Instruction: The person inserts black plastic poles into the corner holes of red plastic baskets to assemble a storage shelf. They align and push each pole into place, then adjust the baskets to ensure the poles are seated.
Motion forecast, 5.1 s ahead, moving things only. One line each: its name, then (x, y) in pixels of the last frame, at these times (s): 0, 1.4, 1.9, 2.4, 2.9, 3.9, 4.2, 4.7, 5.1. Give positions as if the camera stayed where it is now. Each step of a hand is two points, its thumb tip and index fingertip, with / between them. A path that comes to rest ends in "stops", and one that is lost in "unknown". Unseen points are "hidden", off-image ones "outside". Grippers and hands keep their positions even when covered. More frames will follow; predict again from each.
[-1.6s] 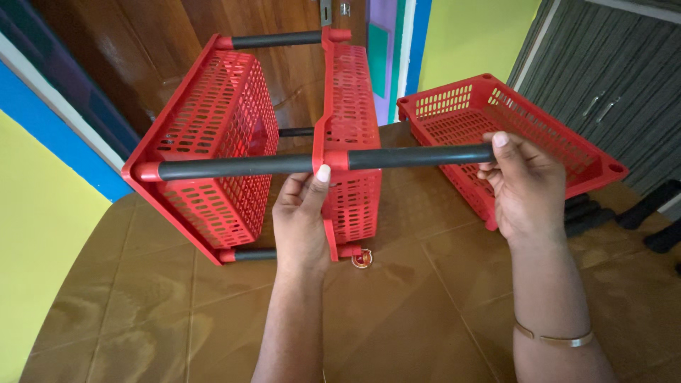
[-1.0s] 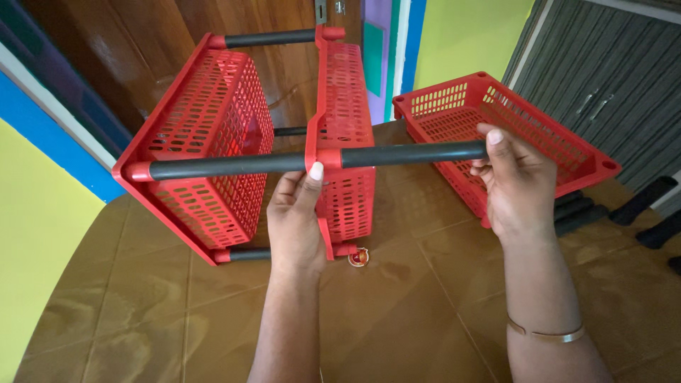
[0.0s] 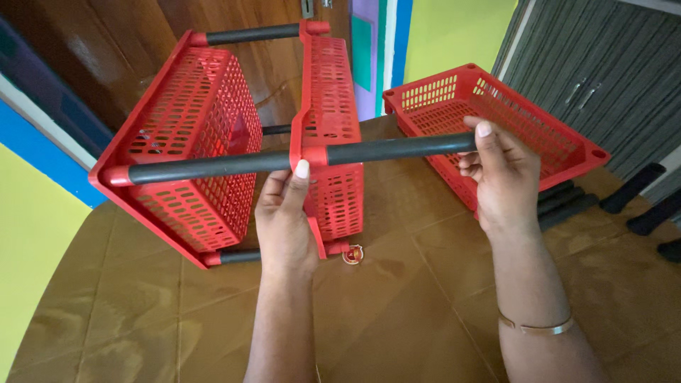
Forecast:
right hand: (484, 127)/(466, 122) (487, 129)/(472, 122) (486, 131)/(475, 122) (487, 132)/(479, 120) (488, 133)/(479, 117) (491, 127)/(481, 139) (499, 129)/(487, 128) (487, 130)/(483, 130) (487, 132)/(482, 130)

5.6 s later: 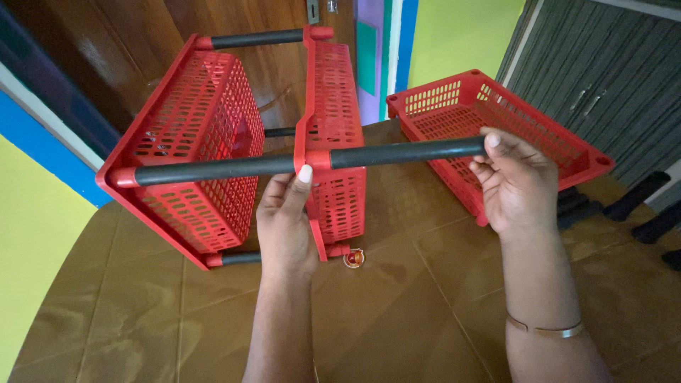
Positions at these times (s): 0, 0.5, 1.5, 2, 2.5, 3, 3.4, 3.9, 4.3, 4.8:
right hand: (492, 138)/(490, 134) (494, 141)/(490, 128) (501, 129)/(495, 154) (495, 131)/(496, 154) (501, 132)/(493, 147) (497, 132)/(491, 148) (494, 133)/(488, 145) (494, 134)/(489, 138) (495, 137)/(486, 134) (496, 143)/(480, 129)

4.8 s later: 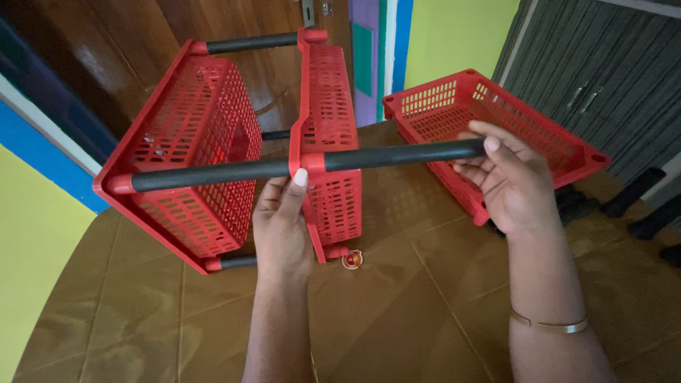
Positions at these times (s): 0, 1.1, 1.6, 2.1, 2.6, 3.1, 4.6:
black plastic pole: (405, 154) (408, 154) (421, 148) (420, 148) (424, 142) (424, 142) (569, 191)
right hand: (492, 142)/(476, 129) (490, 134)/(478, 136) (511, 131)/(507, 128) (510, 130)/(504, 128) (514, 129)/(507, 127) (513, 128)/(509, 127) (637, 129)/(637, 138)

